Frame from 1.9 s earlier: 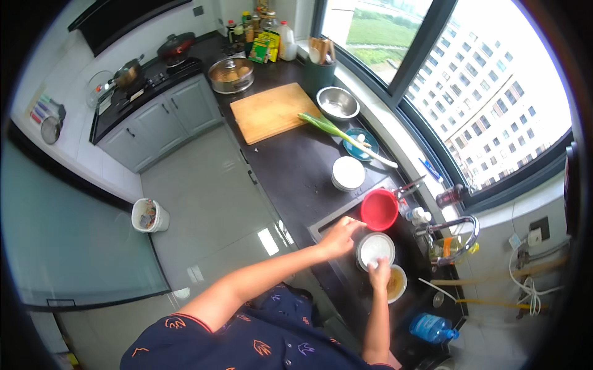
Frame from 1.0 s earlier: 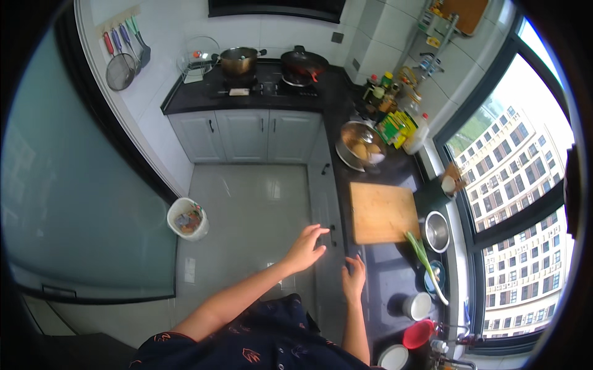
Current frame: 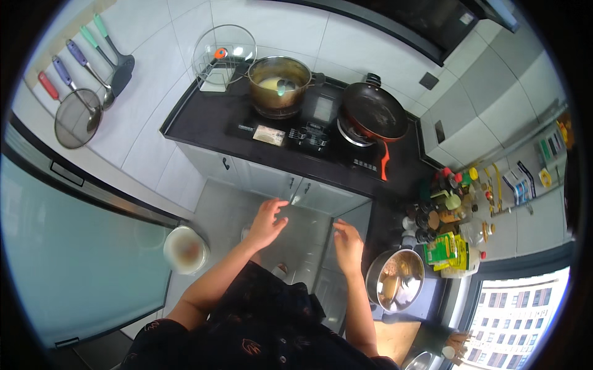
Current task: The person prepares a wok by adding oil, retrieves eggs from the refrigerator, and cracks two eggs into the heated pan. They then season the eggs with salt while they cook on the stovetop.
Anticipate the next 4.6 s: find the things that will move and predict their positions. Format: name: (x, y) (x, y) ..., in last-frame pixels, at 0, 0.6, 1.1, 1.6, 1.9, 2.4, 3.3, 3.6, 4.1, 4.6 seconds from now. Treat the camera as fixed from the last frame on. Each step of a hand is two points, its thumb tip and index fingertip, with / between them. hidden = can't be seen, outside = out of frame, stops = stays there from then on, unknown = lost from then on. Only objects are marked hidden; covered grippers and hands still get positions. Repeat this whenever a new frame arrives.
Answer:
left hand: (286, 220)/(286, 202) (256, 133)/(255, 122) (238, 121)/(233, 118) (246, 132)/(241, 128) (248, 128)/(242, 124) unknown
right hand: (338, 234)/(338, 226) (308, 146)/(315, 147) (305, 149)/(315, 148) (304, 150)/(314, 145) (306, 150)/(315, 145) (306, 149)/(315, 143) (304, 145)/(310, 139) (306, 148)/(312, 141) (328, 167)/(327, 168) (329, 165)/(331, 169)

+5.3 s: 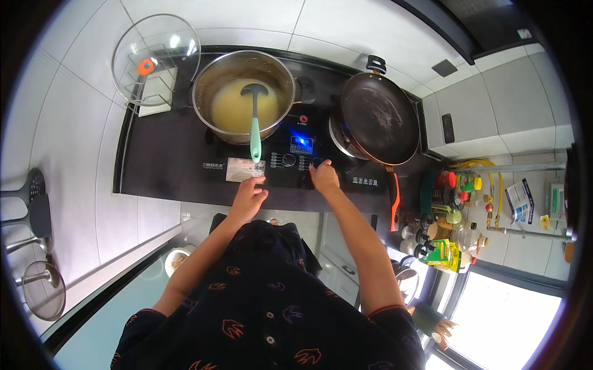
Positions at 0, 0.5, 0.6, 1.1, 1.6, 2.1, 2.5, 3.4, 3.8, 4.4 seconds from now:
left hand: (265, 191)/(263, 178) (267, 189)/(264, 175) (269, 189)/(266, 175) (267, 189)/(261, 175) (262, 191)/(257, 177) (269, 192)/(263, 177) (274, 191)/(269, 175) (263, 187)/(257, 173) (266, 190)/(261, 175) (283, 191)/(280, 176)
right hand: (310, 167)/(326, 165) (310, 169)/(316, 170) (311, 171)/(316, 169) (320, 171)/(326, 162) (320, 170)/(327, 161) (320, 170)/(329, 161) (366, 172)/(369, 166) (314, 164)/(326, 163) (318, 166)/(328, 161) (385, 196)/(391, 192)

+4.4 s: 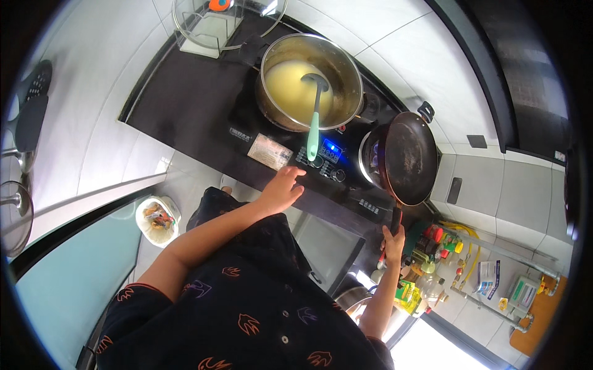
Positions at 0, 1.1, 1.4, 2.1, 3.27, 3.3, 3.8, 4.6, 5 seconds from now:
left hand: (301, 189)/(303, 173) (306, 234)/(315, 227) (324, 255)/(332, 247) (355, 278)/(363, 270) (351, 270)/(359, 260) stops
right hand: (385, 227)/(390, 225) (359, 286)/(367, 284) (372, 311)/(378, 308) (449, 294)/(446, 298) (444, 290)/(443, 292) (444, 289)/(442, 293) (445, 287)/(443, 292) (441, 290)/(445, 289) (441, 291)/(447, 290)

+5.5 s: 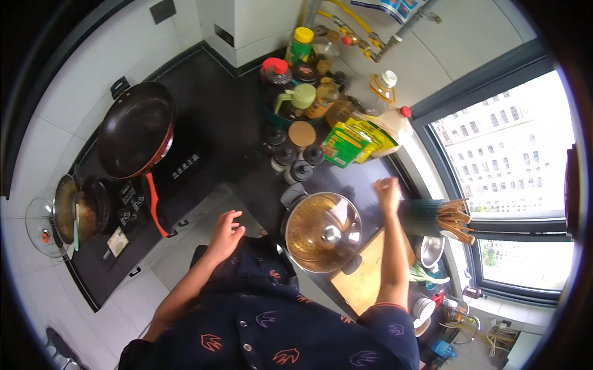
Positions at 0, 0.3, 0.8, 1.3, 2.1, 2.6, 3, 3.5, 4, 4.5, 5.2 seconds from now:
small gold bottle cap: (378, 186) (364, 207) stops
left hand: (243, 229)/(240, 213) (248, 229)/(247, 214) (244, 223)/(241, 207) outside unknown
right hand: (375, 184)/(384, 182) (364, 198)/(373, 198) (380, 96)/(386, 91) (372, 82)/(381, 83) (382, 94)/(388, 95) (385, 96)/(391, 94) (355, 109)/(347, 95) unknown

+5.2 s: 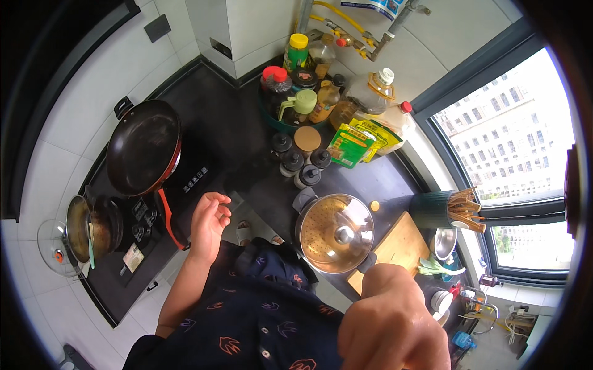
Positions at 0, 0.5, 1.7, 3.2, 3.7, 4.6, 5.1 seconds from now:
large clear cooking oil bottle: (364, 98) (364, 98) (378, 95) (111, 252) (120, 259) (95, 244) (93, 241)
left hand: (216, 201)/(221, 199) (216, 199)/(219, 194) (214, 226)/(216, 221) (130, 314)/(131, 300) (132, 321)/(132, 308) (95, 314)/(84, 298) (94, 312)/(84, 297)
right hand: outside (350, 140)/(356, 132) (404, 63)/(408, 66) (101, 257)/(90, 239) (113, 237)/(110, 214) (104, 210)/(112, 190) (100, 209)/(106, 186)

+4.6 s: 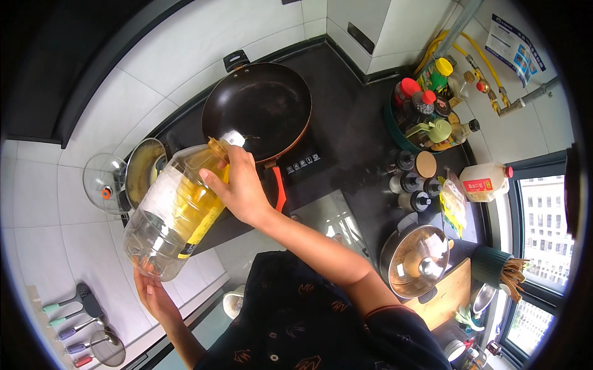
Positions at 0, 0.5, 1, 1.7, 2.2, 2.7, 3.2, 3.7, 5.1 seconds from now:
large clear cooking oil bottle: (178, 209) (176, 205) (187, 185) (414, 186) (510, 245) (490, 233) stops
small gold bottle cap: (451, 243) (451, 243) (451, 243) (451, 243) (451, 243) (451, 243) (448, 239) (512, 246) (521, 233)
left hand: (148, 285)/(134, 259) (148, 282)/(135, 257) (181, 273)/(189, 249) (302, 267)/(319, 230) (359, 255)/(362, 234) (348, 260)/(348, 241) (355, 258)/(355, 240) (344, 250)/(344, 232) (320, 247)/(320, 229)
right hand: (205, 175)/(221, 153) (200, 172)/(215, 146) (161, 184)/(166, 157) (546, 205)/(539, 188) (555, 251)/(553, 250) (509, 239)/(512, 239) (441, 245)/(452, 235) (501, 249)/(511, 240) (519, 233)/(523, 225)

